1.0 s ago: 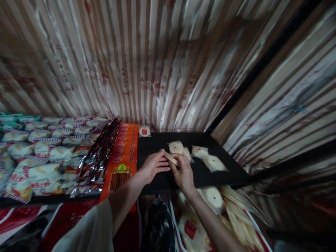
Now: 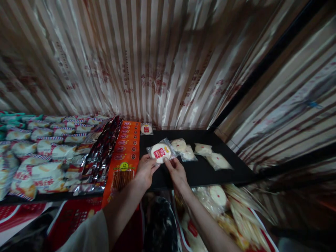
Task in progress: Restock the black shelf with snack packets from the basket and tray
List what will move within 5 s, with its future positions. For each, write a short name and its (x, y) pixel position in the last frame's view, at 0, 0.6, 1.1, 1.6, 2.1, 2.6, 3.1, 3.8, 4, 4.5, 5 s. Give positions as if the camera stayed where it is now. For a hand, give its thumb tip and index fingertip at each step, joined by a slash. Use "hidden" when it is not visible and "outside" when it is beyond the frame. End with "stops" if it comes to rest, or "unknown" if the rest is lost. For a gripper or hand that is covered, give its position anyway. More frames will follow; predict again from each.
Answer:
round white cake packet with red label: (160, 152) (154, 145) (149, 134) stops
round white cake packet with red label: (178, 145) (178, 145) (178, 145) (178, 145) (178, 145) (179, 145) (179, 146) (172, 162) (171, 173) (169, 208) (163, 219)
left hand: (157, 160)/(154, 155) (152, 154)/(152, 151) (149, 144)/(148, 138) (147, 142)/(147, 136) (146, 140)/(147, 135) (151, 145)/(153, 140) (164, 163)/(167, 160) (167, 168)/(166, 157) (165, 176)/(167, 169) (165, 210)/(162, 198) (155, 232)/(150, 226)
right hand: (165, 158)/(164, 157) (158, 142)/(161, 140) (152, 132)/(153, 132) (151, 131)/(152, 130) (151, 131)/(152, 131) (168, 135)/(168, 131) (181, 144)/(183, 137) (177, 180)/(168, 171) (190, 183)/(185, 171) (181, 218)/(177, 200) (175, 247)/(174, 234)

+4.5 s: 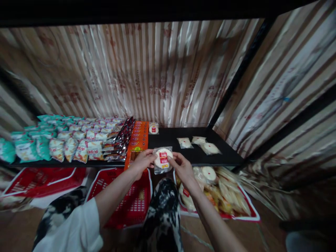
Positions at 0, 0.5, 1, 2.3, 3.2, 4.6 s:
round white cake packet with red label: (163, 158) (159, 161) (173, 178) (179, 212) (169, 169) (154, 129)
left hand: (160, 155)/(160, 154) (155, 164)/(153, 163) (166, 177)/(164, 171) (172, 191)/(173, 183) (168, 160)/(170, 157) (154, 140)/(158, 137)
right hand: (168, 157)/(168, 155) (164, 166)/(165, 168) (183, 186)/(183, 180) (189, 211)/(184, 201) (174, 165)/(173, 166) (158, 131)/(158, 133)

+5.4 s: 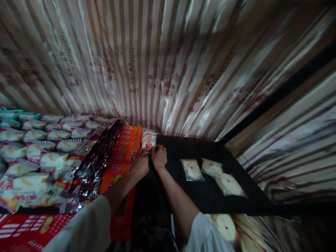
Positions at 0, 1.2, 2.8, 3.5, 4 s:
round white cake packet with red label: (192, 169) (178, 212) (163, 194) (156, 166) (151, 151)
left hand: (145, 161)/(150, 155) (168, 212)/(164, 191) (158, 200)/(153, 186) (148, 168)/(142, 154) (148, 159)/(149, 147)
right hand: (155, 147)/(156, 147) (188, 223)/(183, 215) (170, 205)/(171, 205) (161, 167)/(160, 165) (157, 152)/(156, 151)

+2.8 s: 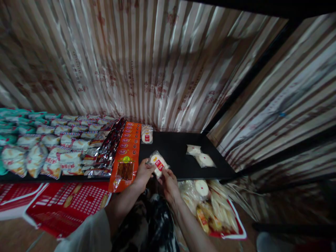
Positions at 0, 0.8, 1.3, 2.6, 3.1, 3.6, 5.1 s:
round white cake packet with red label: (158, 164) (153, 149) (150, 140) (148, 141) (148, 141) (148, 141) hidden
round white cake packet with red label: (194, 150) (194, 150) (194, 150) (193, 149) (167, 156) (167, 174) (150, 148)
left hand: (155, 166)/(151, 160) (147, 150)/(142, 142) (147, 145)/(147, 137) (153, 156)/(154, 149) (155, 164)/(157, 157) (158, 174)/(160, 171) (148, 156)/(148, 152)
right hand: (162, 168)/(163, 170) (156, 149)/(156, 149) (154, 141)/(153, 141) (189, 154)/(189, 149) (171, 163)/(166, 155) (175, 173)/(171, 168) (155, 149)/(153, 147)

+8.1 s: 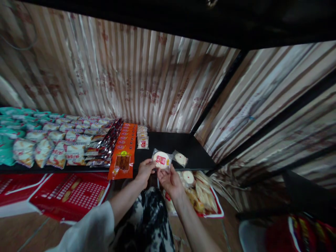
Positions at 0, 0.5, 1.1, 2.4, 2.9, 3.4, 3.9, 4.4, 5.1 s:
round white cake packet with red label: (162, 160) (157, 163) (148, 157) (144, 147) (143, 147) (143, 147) (143, 147) (143, 147) hidden
round white cake packet with red label: (180, 159) (180, 159) (180, 159) (180, 159) (180, 159) (176, 158) (162, 163) (155, 167) (145, 155)
left hand: (157, 161)/(156, 162) (156, 171)/(155, 171) (144, 163)/(144, 161) (143, 157)/(143, 150) (144, 160)/(145, 155) (154, 171)/(156, 168) (153, 176)/(155, 171) (153, 171)/(152, 171) (142, 163)/(141, 156)

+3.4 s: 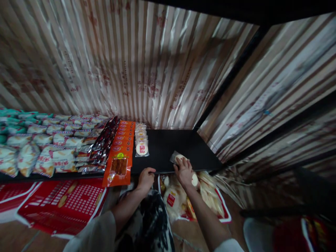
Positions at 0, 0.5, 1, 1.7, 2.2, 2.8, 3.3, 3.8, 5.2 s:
round white cake packet with red label: (178, 159) (163, 167) (155, 172) (144, 157) (143, 152) stops
left hand: (153, 175)/(156, 172) (153, 181)/(155, 175) (152, 177)/(152, 177) (141, 166)/(139, 158) (139, 162)/(139, 155) (142, 166)/(144, 156) (147, 178)/(151, 172) (158, 197)/(163, 191) (164, 195)/(167, 187)
right hand: (176, 165)/(177, 159) (167, 172)/(164, 167) (161, 169)/(157, 170) (149, 157)/(149, 157) (148, 152)/(148, 152) (148, 153)/(148, 151) (169, 174)/(167, 170) (183, 197)/(185, 192) (174, 202)/(174, 204)

